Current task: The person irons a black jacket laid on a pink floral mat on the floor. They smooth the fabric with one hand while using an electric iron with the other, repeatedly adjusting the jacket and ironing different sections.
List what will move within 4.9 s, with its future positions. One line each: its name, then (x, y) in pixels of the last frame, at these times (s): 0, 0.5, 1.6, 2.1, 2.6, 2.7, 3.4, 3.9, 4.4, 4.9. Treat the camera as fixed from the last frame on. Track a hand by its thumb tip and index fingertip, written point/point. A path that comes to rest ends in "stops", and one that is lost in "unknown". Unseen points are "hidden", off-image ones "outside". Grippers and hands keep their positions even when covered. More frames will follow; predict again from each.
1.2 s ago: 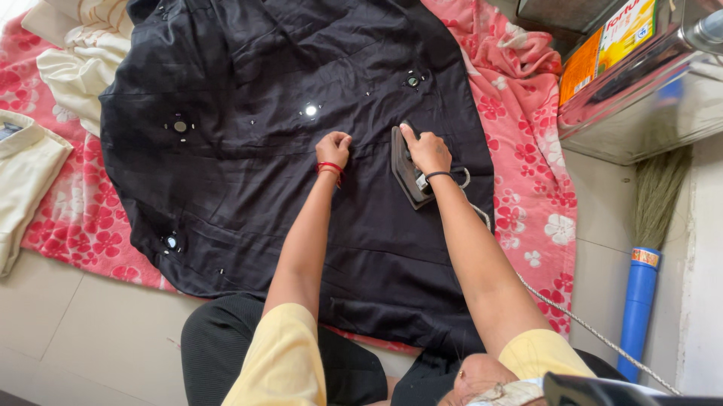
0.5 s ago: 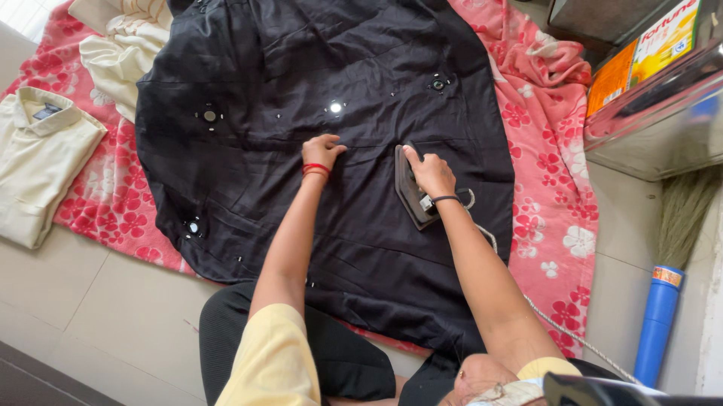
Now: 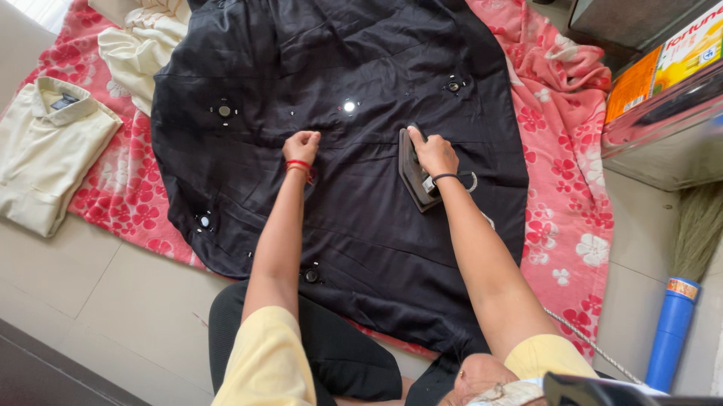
dark electric iron: (418, 171) (416, 204) (392, 182) (392, 179) (382, 188) (380, 188) (343, 179) (349, 175) (422, 212) (332, 210)
left hand: (316, 133)/(316, 135) (352, 214)/(351, 217) (337, 151)/(339, 151) (305, 135)/(305, 135) (323, 141)/(321, 142) (315, 138)/(312, 140) (243, 137)/(243, 143) (235, 138)/(239, 145) (337, 283)/(348, 265) (266, 182)/(258, 172)
right hand: (410, 127)/(423, 150) (399, 168)/(419, 186) (373, 148)/(398, 163) (372, 145)/(398, 164) (356, 179)/(372, 171) (354, 179)/(369, 171) (311, 167)/(337, 161) (326, 143)/(354, 154) (408, 174)/(429, 187) (306, 180)/(335, 196)

